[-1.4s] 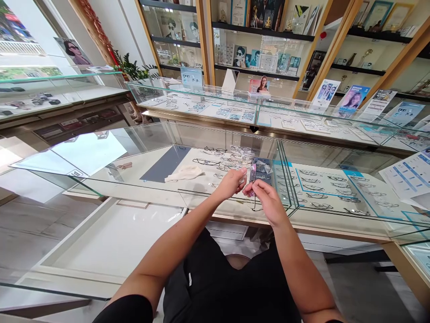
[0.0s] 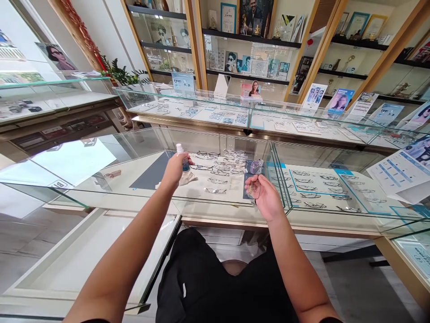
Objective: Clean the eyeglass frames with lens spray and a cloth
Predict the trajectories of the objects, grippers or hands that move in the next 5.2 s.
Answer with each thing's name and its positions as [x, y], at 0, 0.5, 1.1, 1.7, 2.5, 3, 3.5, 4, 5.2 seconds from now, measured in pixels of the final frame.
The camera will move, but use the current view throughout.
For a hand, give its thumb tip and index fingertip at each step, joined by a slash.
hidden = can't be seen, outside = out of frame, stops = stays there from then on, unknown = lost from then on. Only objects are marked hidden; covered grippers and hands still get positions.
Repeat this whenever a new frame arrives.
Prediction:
thin-framed eyeglasses: [255, 179] [252, 179] [249, 179] [252, 181] [252, 180] [262, 176] [268, 182] [268, 181] [261, 180]
small white lens spray bottle: [182, 155] [164, 159] [147, 163] stops
beige cleaning cloth: [185, 178] [185, 178] [185, 178] [176, 184] [214, 184] [231, 229] [237, 232] [233, 216] [219, 172]
right hand: [259, 176]/[254, 182] [256, 177]/[251, 182] [252, 177]/[249, 182] [256, 179]/[252, 184] [255, 180]/[250, 185] [265, 178]/[261, 184] [271, 181]/[267, 188] [271, 179]/[266, 186] [264, 178]/[260, 186]

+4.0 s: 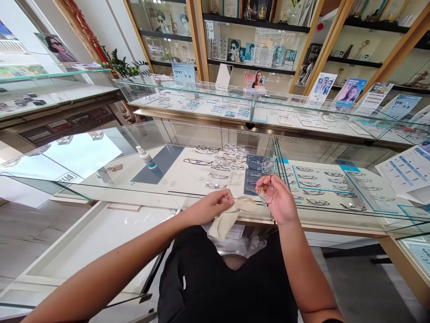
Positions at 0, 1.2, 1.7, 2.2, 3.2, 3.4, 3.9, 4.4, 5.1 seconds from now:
thin-framed eyeglasses: [268, 179] [261, 178] [254, 178] [251, 178] [254, 173] [253, 171] [248, 175] [240, 179] [242, 179]
beige cleaning cloth: [230, 216] [216, 169] [229, 170] [241, 172] [234, 178] [240, 189] [227, 181] [233, 173] [236, 174]
left hand: [236, 202]/[229, 207] [219, 160]/[214, 168] [230, 156]/[232, 158] [239, 168]/[241, 174] [239, 176]/[235, 173] [248, 188]/[241, 182] [232, 171]/[230, 168] [236, 168]/[231, 165] [242, 171]/[236, 169]
right hand: [271, 177]/[266, 185] [264, 176]/[260, 184] [256, 177]/[252, 185] [253, 175]/[250, 181] [256, 170]/[252, 175] [254, 169]/[250, 174] [250, 174]/[245, 179] [241, 178]/[238, 185] [242, 177]/[239, 185]

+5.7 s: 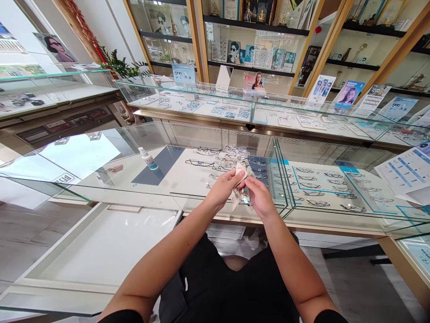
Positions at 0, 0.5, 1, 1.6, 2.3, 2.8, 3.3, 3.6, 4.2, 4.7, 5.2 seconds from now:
thin-framed eyeglasses: [245, 181] [244, 175] [252, 166] [250, 136] [244, 142] [242, 144] [242, 144] [245, 145] [258, 134] stops
beige cleaning cloth: [239, 179] [251, 171] [256, 157] [254, 130] [248, 137] [247, 139] [247, 139] [247, 137] [250, 149] stops
left hand: [247, 171]/[242, 180] [247, 158]/[244, 172] [254, 156]/[251, 157] [252, 129]/[249, 129] [243, 128]/[242, 136] [241, 129]/[241, 138] [242, 130]/[243, 138] [240, 127]/[243, 136] [251, 136]/[252, 149] [258, 143]/[257, 148] [255, 140]/[255, 145]
right hand: [244, 178]/[241, 188] [243, 177]/[239, 185] [251, 164]/[247, 171] [248, 136]/[246, 142] [243, 143]/[240, 148] [240, 145]/[239, 149] [241, 145]/[240, 149] [245, 142]/[243, 148] [260, 134]/[257, 138] [257, 134]/[254, 139] [255, 137]/[252, 140]

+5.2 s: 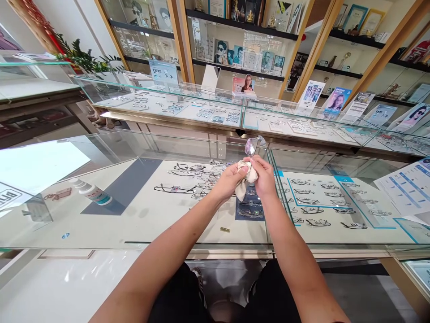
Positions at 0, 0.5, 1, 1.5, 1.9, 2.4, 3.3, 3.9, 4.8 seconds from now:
thin-framed eyeglasses: [252, 156] [252, 157] [250, 158] [251, 158] [252, 159] [250, 158] [306, 145] [280, 117] [262, 138]
beige cleaning cloth: [245, 179] [245, 179] [243, 176] [246, 179] [246, 180] [245, 180] [256, 212] [264, 237] [257, 226]
right hand: [250, 160]/[246, 163] [250, 159]/[249, 161] [247, 161]/[248, 164] [251, 159]/[250, 162] [249, 160]/[250, 164] [247, 160]/[248, 164] [307, 148]/[303, 150] [286, 110]/[277, 123] [263, 139]/[266, 148]

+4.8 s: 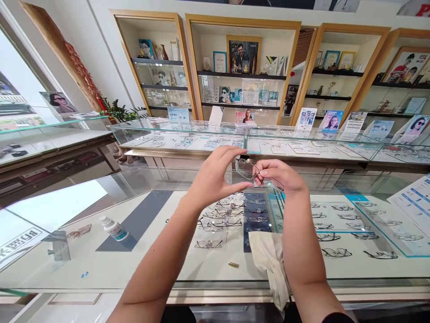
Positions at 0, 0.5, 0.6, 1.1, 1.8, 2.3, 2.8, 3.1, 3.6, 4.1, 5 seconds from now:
thin-framed eyeglasses: [256, 172] [241, 160] [234, 157] [230, 151] [229, 148] [220, 147] [225, 147] stops
left hand: [253, 185]/[247, 154] [237, 168]/[226, 149] [228, 160]/[215, 141] [222, 155]/[208, 138] [221, 153]/[205, 139] [217, 153]/[194, 135] [220, 155]/[198, 134] [217, 152]/[198, 131] [218, 152]/[196, 137] [218, 152]/[195, 137] [221, 152]/[204, 137]
right hand: [257, 174]/[262, 180] [277, 147]/[261, 156] [278, 150]/[263, 148] [255, 155]/[246, 151] [251, 157]/[257, 143] [230, 154]/[241, 136] [237, 159]/[245, 139] [238, 157]/[243, 136] [239, 155]/[243, 135] [240, 156]/[243, 136] [240, 156]/[239, 136]

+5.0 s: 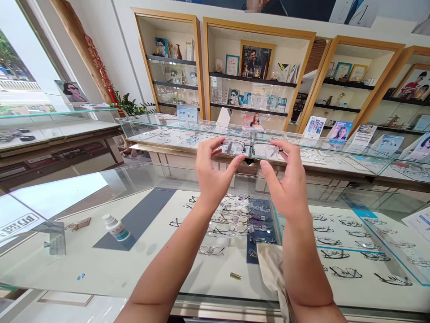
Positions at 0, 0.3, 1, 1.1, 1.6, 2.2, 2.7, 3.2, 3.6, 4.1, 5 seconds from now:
thin-framed eyeglasses: [251, 150] [248, 151] [249, 149] [249, 148] [247, 145] [245, 147] [246, 150] [247, 159] [246, 162] [252, 152] [245, 154]
left hand: [243, 156]/[226, 139] [244, 158]/[224, 141] [243, 158]/[220, 140] [241, 157]/[220, 139] [239, 156]/[221, 140] [239, 156]/[222, 138] [241, 156]/[226, 138] [247, 166]/[243, 145] [249, 168]/[243, 139] [236, 158]/[231, 153] [246, 160]/[243, 163]
right hand: [266, 163]/[269, 142] [264, 163]/[267, 146] [264, 161]/[267, 142] [264, 161]/[267, 141] [277, 153]/[277, 142] [275, 151]/[271, 145] [275, 153]/[267, 147] [258, 165]/[257, 165] [255, 167]/[255, 170] [257, 162]/[258, 165] [246, 165]/[239, 161]

